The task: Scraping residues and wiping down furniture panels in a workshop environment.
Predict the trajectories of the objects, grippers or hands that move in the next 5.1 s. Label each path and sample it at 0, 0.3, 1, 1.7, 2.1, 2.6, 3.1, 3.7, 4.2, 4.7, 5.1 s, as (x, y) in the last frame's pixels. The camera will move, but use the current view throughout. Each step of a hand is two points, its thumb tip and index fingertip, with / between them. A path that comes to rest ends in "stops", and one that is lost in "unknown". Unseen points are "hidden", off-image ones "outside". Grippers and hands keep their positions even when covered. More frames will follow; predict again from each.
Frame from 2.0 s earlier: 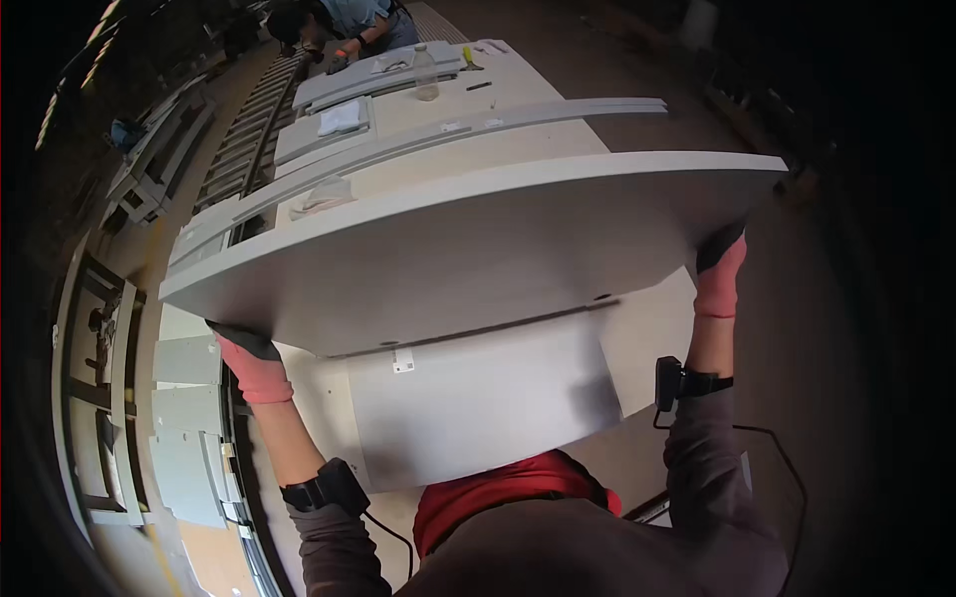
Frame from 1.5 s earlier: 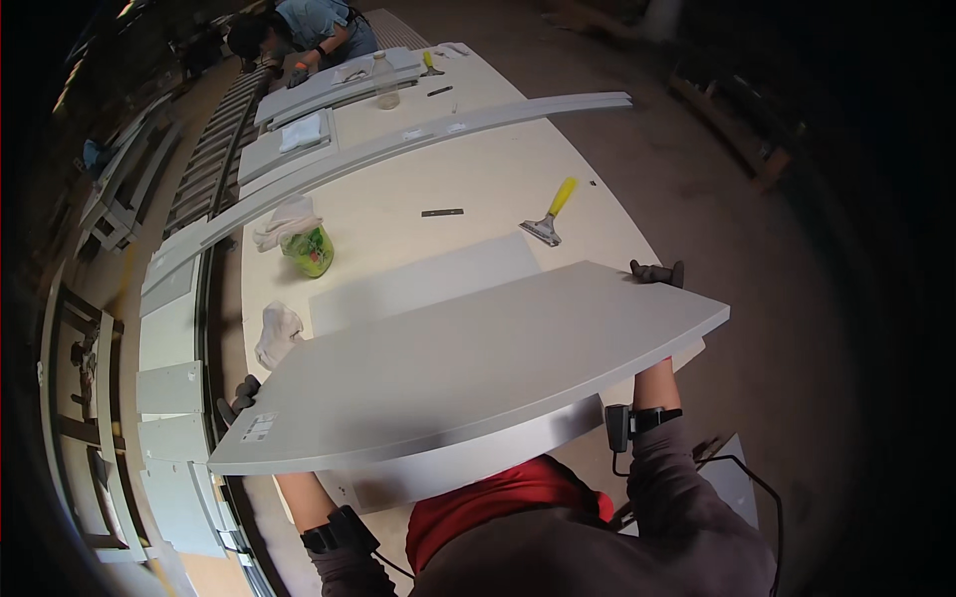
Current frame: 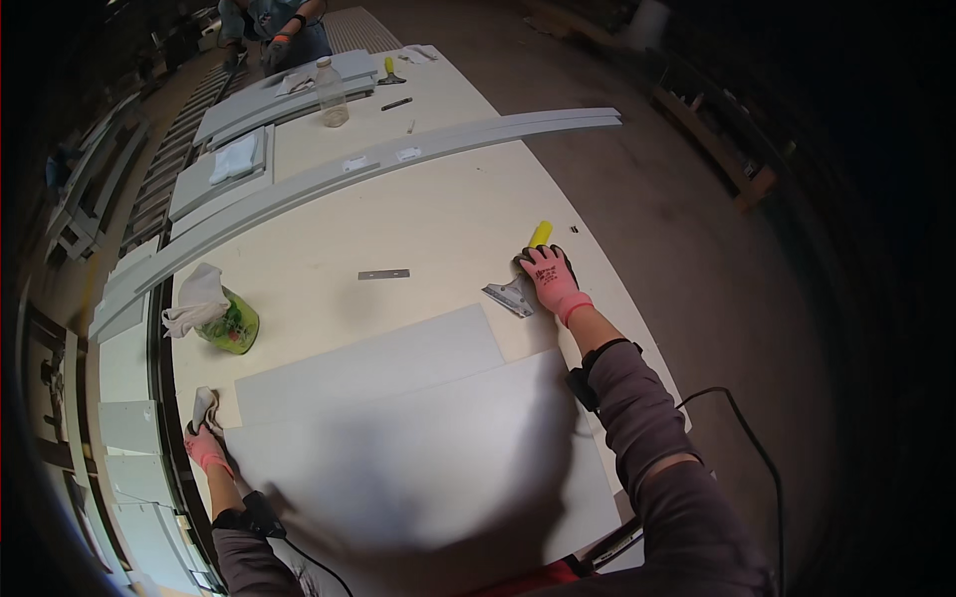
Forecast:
yellow-handled scraper: (526, 269) (585, 303) (679, 546) (616, 563) (620, 557) (623, 548) (624, 543) (621, 554) (624, 549) (628, 527) (628, 537)
small grayish-white rag: (206, 407) (217, 429) (592, 397) (430, 373) (444, 372) stops
left hand: (211, 426)/(197, 421) (209, 438)/(199, 427) (591, 426)/(586, 396) (427, 404)/(415, 379) (438, 399)/(428, 376) stops
right hand: (538, 274)/(523, 260) (582, 305)/(591, 294) (687, 542)/(705, 524) (616, 567)/(628, 549) (619, 559)/(628, 541) (621, 551)/(626, 532) (622, 544)/(626, 526) (621, 555)/(630, 536) (625, 550)/(629, 530) (627, 526)/(627, 507) (626, 536)/(628, 516)

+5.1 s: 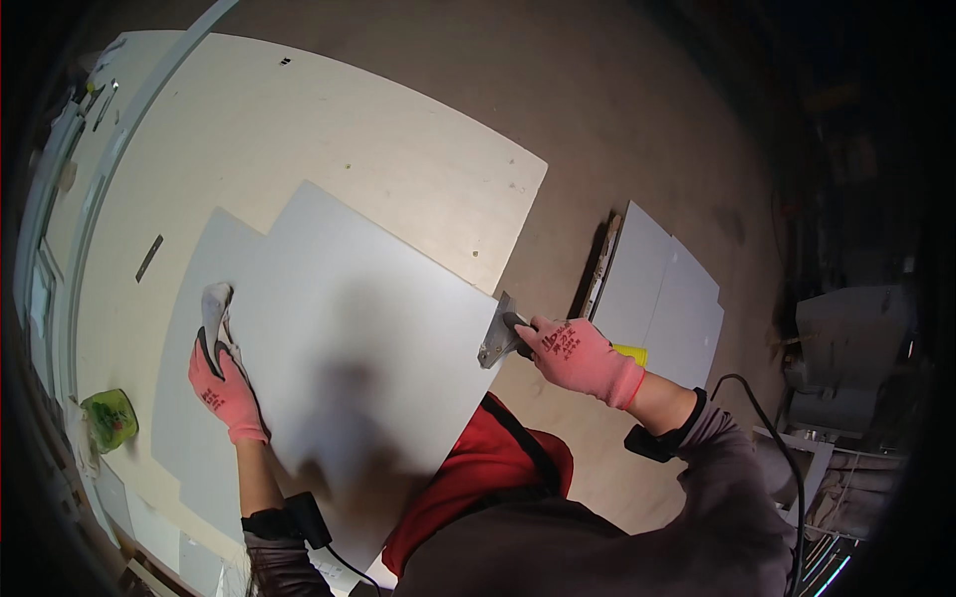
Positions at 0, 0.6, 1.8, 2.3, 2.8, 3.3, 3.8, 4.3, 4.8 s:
yellow-handled scraper: (550, 343) (468, 283) (367, 169) (319, 198) (224, 353) (213, 407) (197, 493) (189, 527) (190, 523)
small grayish-white rag: (218, 310) (221, 318) (220, 300) (203, 323) (281, 468) (316, 428) (248, 503) (243, 523) (224, 512)
left hand: (219, 352)/(199, 336) (225, 360)/(204, 341) (229, 343)/(207, 325) (211, 365)/(191, 350) (311, 503)/(279, 486) (349, 458)/(316, 434) (276, 520)/(250, 507) (266, 535)/(242, 524) (252, 523)/(230, 512)
right hand: (537, 353)/(524, 326) (449, 296)/(429, 269) (349, 182)/(335, 172) (306, 220)/(292, 219) (225, 374)/(221, 365) (218, 423)/(212, 419) (207, 506)/(202, 497) (197, 537)/(195, 529) (196, 529)/(174, 516)

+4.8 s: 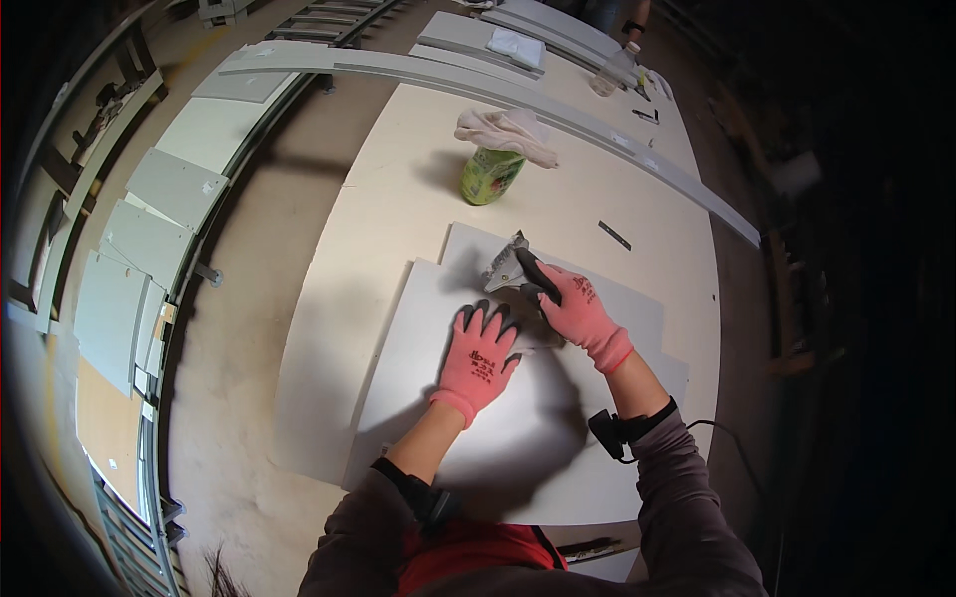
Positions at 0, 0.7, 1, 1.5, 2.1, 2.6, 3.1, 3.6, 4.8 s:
yellow-handled scraper: (550, 291) (729, 462) (710, 489) (692, 487) (686, 488) (686, 485) (655, 500) (652, 504) (531, 515)
small grayish-white rag: (508, 321) (672, 509) (613, 522) (572, 510) (573, 507) (572, 511) (531, 525) (498, 553) (421, 556)
left hand: (513, 359)/(508, 328) (664, 512)/(671, 504) (599, 536)/(611, 528) (549, 530)/(579, 515) (553, 523)/(581, 511) (555, 528)/(573, 513) (525, 541)/(516, 532) (504, 567)/(481, 563) (425, 574)/(403, 565)
right hand: (539, 296)/(533, 261) (726, 464)/(731, 446) (707, 495)/(706, 481) (685, 499)/(673, 497) (679, 500)/(666, 499) (679, 497)/(666, 495) (644, 513)/(631, 511) (641, 518)/(627, 515) (515, 533)/(497, 527)

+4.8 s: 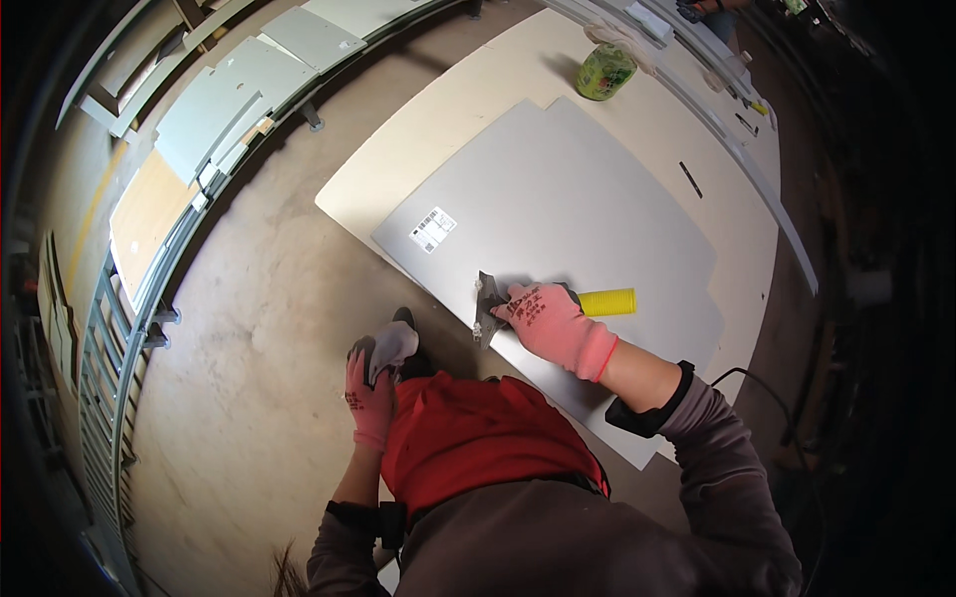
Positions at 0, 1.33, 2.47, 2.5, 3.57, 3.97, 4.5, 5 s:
yellow-handled scraper: (544, 306) (419, 273) (461, 199) (464, 197) (641, 158) (656, 135) (650, 106) (650, 106)
small grayish-white rag: (391, 346) (296, 243) (362, 207) (369, 212) (541, 94) (373, 224) (428, 59) (556, 36)
left hand: (382, 372)/(366, 349) (271, 249)/(262, 230) (330, 196)/(323, 165) (335, 199)/(329, 168) (543, 91)/(538, 68) (378, 206)/(382, 181) (445, 45)/(436, 28) (586, 51)/(577, 12)
right hand: (518, 321)/(500, 313) (380, 253)/(380, 227) (442, 150)/(444, 153) (445, 147)/(447, 150) (639, 117)/(642, 114) (655, 109)/(665, 102) (683, 99)/(693, 85) (626, 24)/outside

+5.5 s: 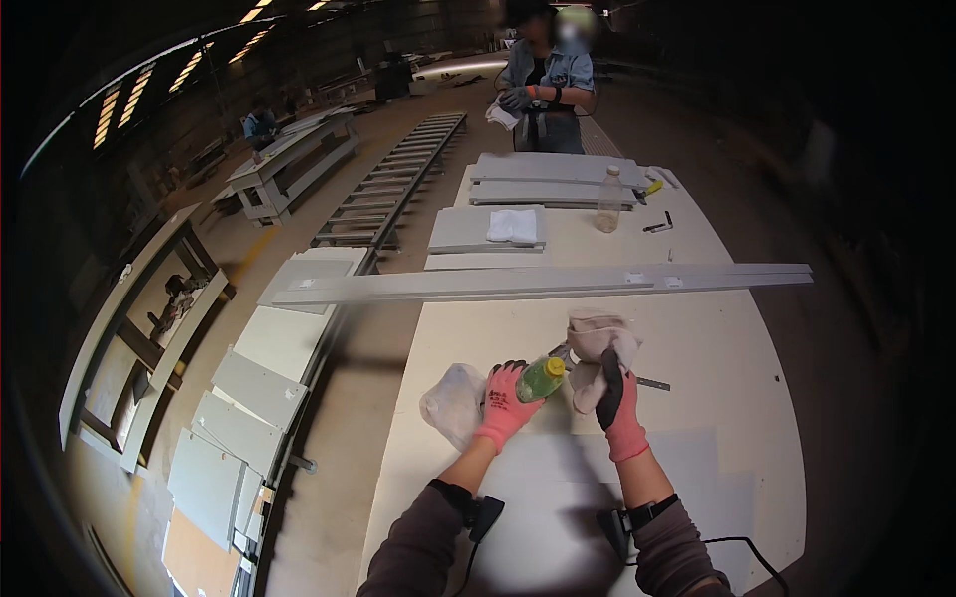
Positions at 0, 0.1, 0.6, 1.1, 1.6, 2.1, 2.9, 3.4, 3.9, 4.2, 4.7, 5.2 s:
folded beige cloth: (600, 352) (644, 350) (637, 447) (636, 489) (625, 524) (614, 499) (533, 478) (732, 447) (740, 449) (737, 486) (704, 587) (665, 585)
green bottle with yellow cap: (538, 381) (545, 377) (567, 438) (569, 472) (566, 493) (551, 427) (518, 351) stops
left hand: (540, 398)/(520, 365) (554, 397)/(533, 360) (592, 451)/(614, 418) (601, 490)/(619, 468) (599, 512)/(614, 497) (564, 454)/(565, 406) (531, 362)/(514, 342) (650, 478)/(661, 452) (658, 477)/(670, 450) (656, 472)/(665, 448) (654, 482)/(663, 460) (653, 487)/(659, 463)
right hand: (608, 355)/(592, 362) (651, 357)/(635, 359) (681, 446)/(648, 430) (688, 488)/(654, 470) (681, 521)/(645, 509) (628, 529)/(640, 501) (537, 493)/(548, 464) (734, 453)/(751, 444) (744, 452)/(758, 444) (742, 495)/(758, 486) outside/(724, 587) outside/(690, 592)

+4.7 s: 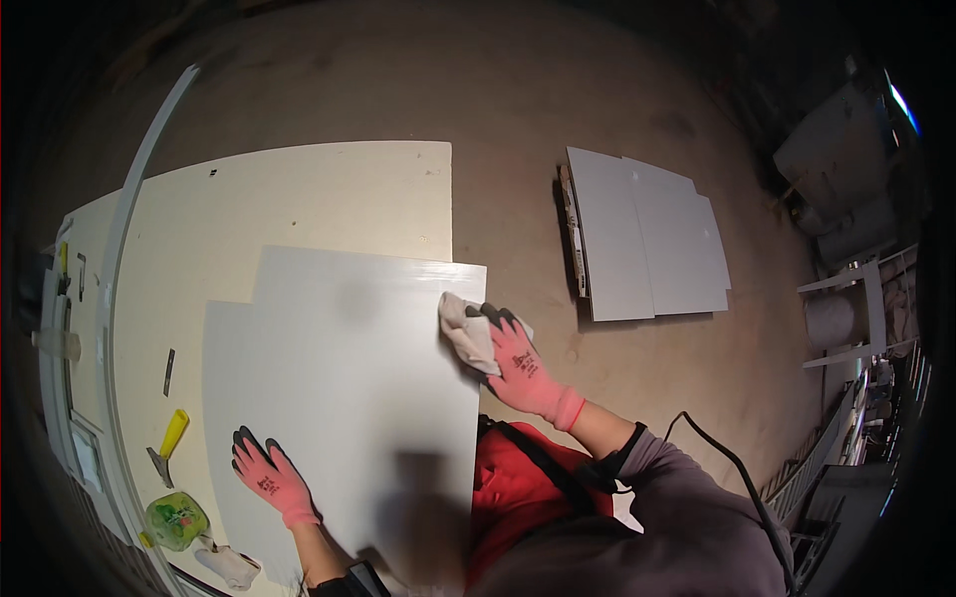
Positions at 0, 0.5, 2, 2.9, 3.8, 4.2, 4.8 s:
folded beige cloth: (475, 331) (450, 398) (454, 285) (287, 595) outside outside (492, 567)
left hand: (270, 449)/(243, 434) (272, 458)/(244, 445) (267, 456)/(237, 439) outside outside outside outside
right hand: (481, 372)/(477, 332) (476, 437)/(454, 402) (451, 333)/(457, 288) outside outside outside (530, 558)/(496, 561)

